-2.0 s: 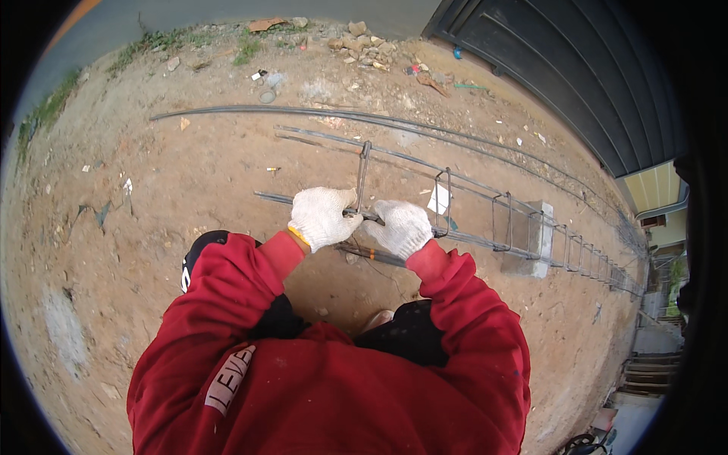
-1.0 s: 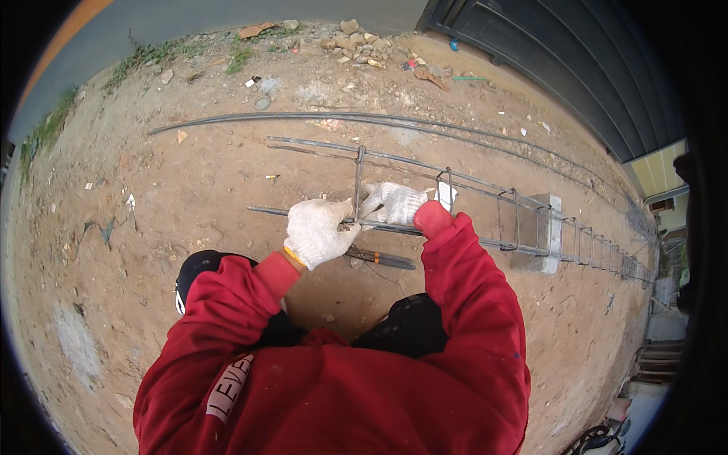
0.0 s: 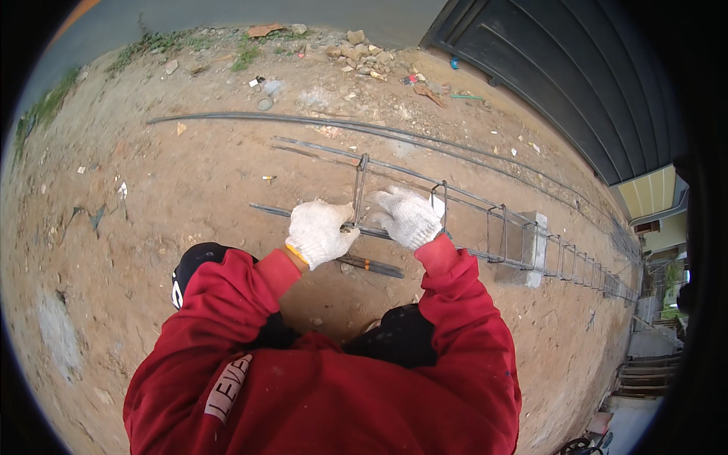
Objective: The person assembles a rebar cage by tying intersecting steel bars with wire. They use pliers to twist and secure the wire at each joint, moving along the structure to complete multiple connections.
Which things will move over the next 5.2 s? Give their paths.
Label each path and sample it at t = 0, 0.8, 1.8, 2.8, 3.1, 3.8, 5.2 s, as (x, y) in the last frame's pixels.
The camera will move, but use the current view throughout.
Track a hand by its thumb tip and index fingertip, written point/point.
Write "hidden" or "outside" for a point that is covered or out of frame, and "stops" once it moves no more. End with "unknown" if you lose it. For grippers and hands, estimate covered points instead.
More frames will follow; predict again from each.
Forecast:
thin tie wire: (350, 227) (346, 274) (361, 282) (355, 273) (353, 277) (353, 281) (367, 275)
right hand: (374, 217)/(376, 201) (363, 241)/(368, 233) (362, 243)/(365, 238) (369, 223)/(367, 236) (367, 222)/(367, 235) (373, 265)/(376, 262) (377, 255)/(389, 240)

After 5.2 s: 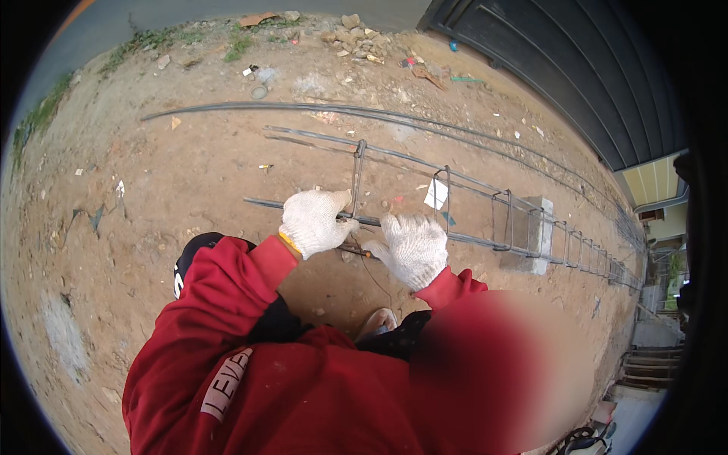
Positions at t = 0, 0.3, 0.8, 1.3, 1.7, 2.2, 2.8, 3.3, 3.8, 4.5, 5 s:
thin tie wire: (366, 264) (365, 265) (363, 263) (364, 262) (355, 232) (347, 241) (364, 236) (358, 229) (360, 230) (366, 235) (350, 240)
left hand: (352, 224)/(343, 210) (354, 226)/(345, 206) (354, 225)/(345, 207) (355, 224)/(345, 212) (358, 222)/(344, 220) (361, 224)/(346, 215) (363, 219)/(348, 211) (333, 208)/(328, 204) (354, 225)/(369, 227) (346, 228)/(352, 238) (352, 248)/(347, 252)
right hand: (376, 243)/(389, 227) (371, 226)/(376, 209) (369, 218)/(361, 215) (362, 211)/(374, 210) (354, 245)/(359, 240) (336, 255)/(361, 231) (363, 242)/(369, 246) (358, 235)/(366, 239) (358, 236)/(363, 236) (386, 235)/(391, 231) (310, 278)/(317, 267)

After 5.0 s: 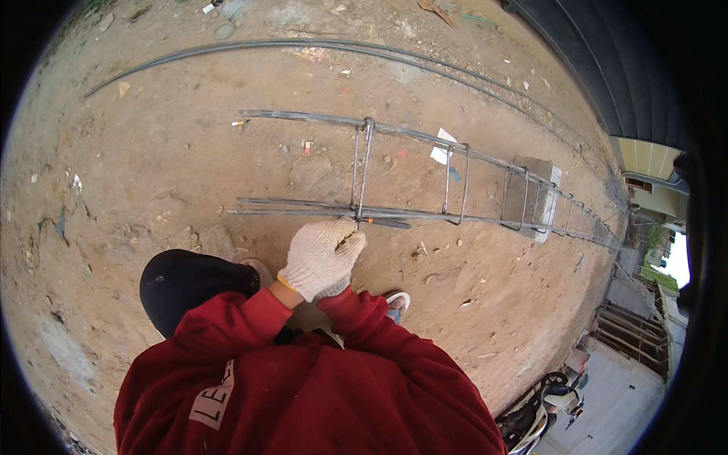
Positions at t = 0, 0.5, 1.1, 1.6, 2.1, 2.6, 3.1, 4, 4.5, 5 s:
pliers with orange and grey handles: (381, 222) (381, 222) (363, 237) (358, 284) (320, 281) (313, 282) (324, 285) (289, 292) (320, 281) (324, 258)
thin tie wire: (357, 225) (345, 213) (336, 246) (344, 243) (347, 242) (358, 244) (367, 236) (370, 237) hidden hidden
left hand: (360, 236)/(353, 238) (356, 228)/(347, 232) (338, 213)/(339, 215) (369, 246)/(374, 222) (363, 217)/(372, 207) (363, 214)/(388, 210) (389, 239)/(406, 228) (393, 236)/(397, 242) (400, 252)/(427, 243) (405, 235)/(435, 226)
right hand: (306, 254)/(313, 241) (376, 231)/(380, 212) (387, 228)/(389, 217) (418, 294)/(425, 273) (413, 295)/(420, 273) (411, 298)/(416, 283) (409, 295)/(412, 289) (366, 317)/(365, 320) (367, 322)/(405, 299) (383, 349)/(382, 323)

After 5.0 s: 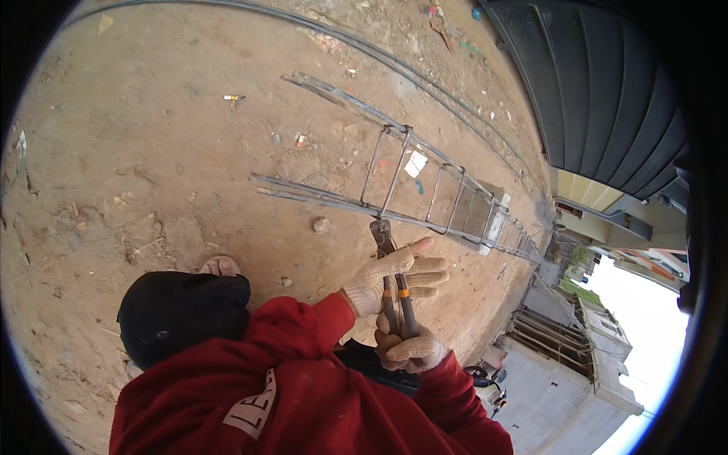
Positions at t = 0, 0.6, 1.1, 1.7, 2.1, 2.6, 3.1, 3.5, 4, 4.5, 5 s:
pliers with orange and grey handles: (394, 282) (414, 266) (408, 270) (412, 269) (405, 283) (401, 280) (376, 267) (369, 268) (351, 250) (360, 253) (358, 245)
thin tie wire: hidden hidden hidden hidden hidden hidden hidden (394, 335) (336, 214) (337, 241) (320, 191)
left hand: (410, 250)/(427, 242) (425, 241)/(431, 225) (421, 238)/(432, 220) (423, 233)/(431, 229) (418, 241)/(428, 229) (409, 232)/(422, 228) (381, 212)/(395, 216) (387, 246)/(392, 224) (358, 244)/(353, 221) (354, 241)/(341, 216) (308, 201)/(325, 200)
right hand: (387, 351)/(381, 327) (421, 309)/(446, 296) (396, 325)/(414, 310) (401, 315)/(420, 306) (408, 321)/(393, 333) (404, 306)/(388, 328) (369, 299)/(390, 286) (373, 293)/(360, 299) (361, 283)/(353, 268) (364, 288)/(358, 273) (365, 290)/(357, 274)

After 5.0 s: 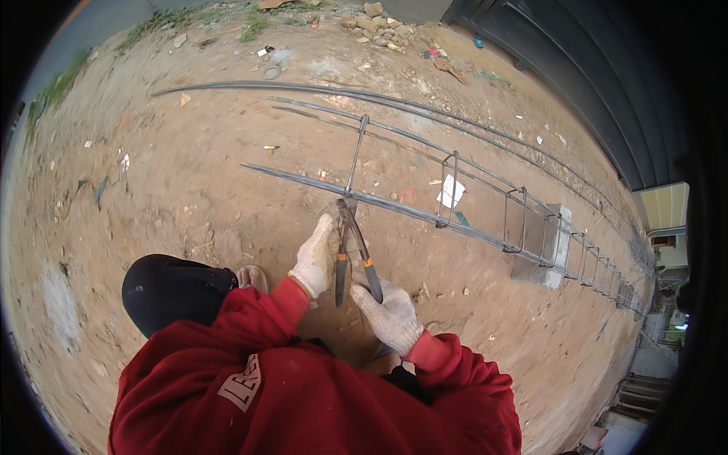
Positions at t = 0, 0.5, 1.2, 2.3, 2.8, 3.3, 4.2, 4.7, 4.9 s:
pliers with orange and grey handles: (354, 245) (361, 256) (398, 290) (394, 272) stops
thin tie wire: (336, 212) (350, 225) hidden (362, 299) (375, 312) (372, 291) (389, 241) (391, 273) (395, 276)
long rebar cage: (449, 191) (449, 191) (449, 191) (449, 191) (449, 191) (487, 205) (504, 214) (523, 228) (528, 232)
left hand: (321, 216)/(346, 224) (369, 230)/(382, 241) (399, 270)/(401, 278) (378, 262)/(364, 249) (374, 257)/(390, 262) (372, 251)/(381, 251) (396, 251)/(401, 242) (400, 249)/(403, 239) (404, 251)/(405, 239)
right hand: (356, 289)/(356, 277) (343, 303)/(359, 290) (407, 328)/(433, 313) (471, 319)/(472, 291) (465, 155)/(468, 147) (444, 156)/(448, 145) (452, 224)/(456, 215) (458, 228)/(463, 227) (520, 241)/(524, 235)

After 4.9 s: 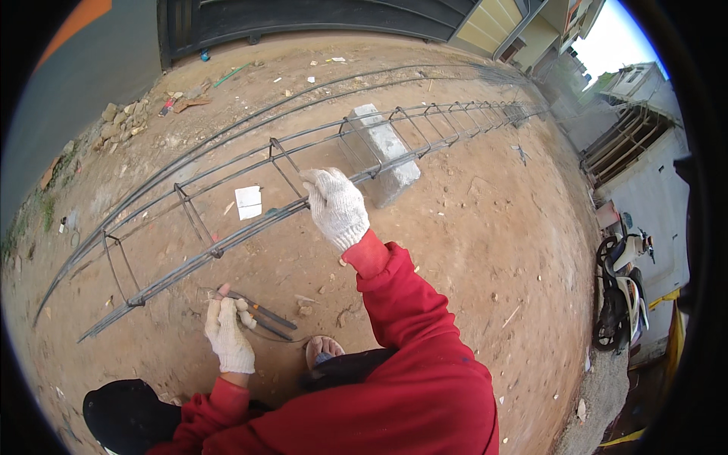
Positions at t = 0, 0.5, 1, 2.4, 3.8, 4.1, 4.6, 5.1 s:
pliers with orange and grey handles: (257, 313) (257, 313) (246, 299) (269, 266) stops
thin tie wire: (243, 323) (226, 296) (192, 277) (429, 178) (390, 194) (417, 184) (389, 189) (341, 206)
long rebar cage: (296, 173) (279, 174) (279, 174) (430, 122) (422, 130) (406, 131) (383, 140) (379, 143)
left hand: (226, 298)/(225, 285) (222, 300)/(225, 291) (212, 284)/(214, 279) (410, 162)/(403, 164) (365, 159)/(354, 151) (422, 126)/(416, 118) (397, 199)/(392, 199) (357, 206)/(358, 209)
right hand: (311, 185)/(307, 176) (319, 266)/(324, 258) (281, 323)/(264, 300) (405, 138)/(409, 147) (420, 157)/(434, 152) stops

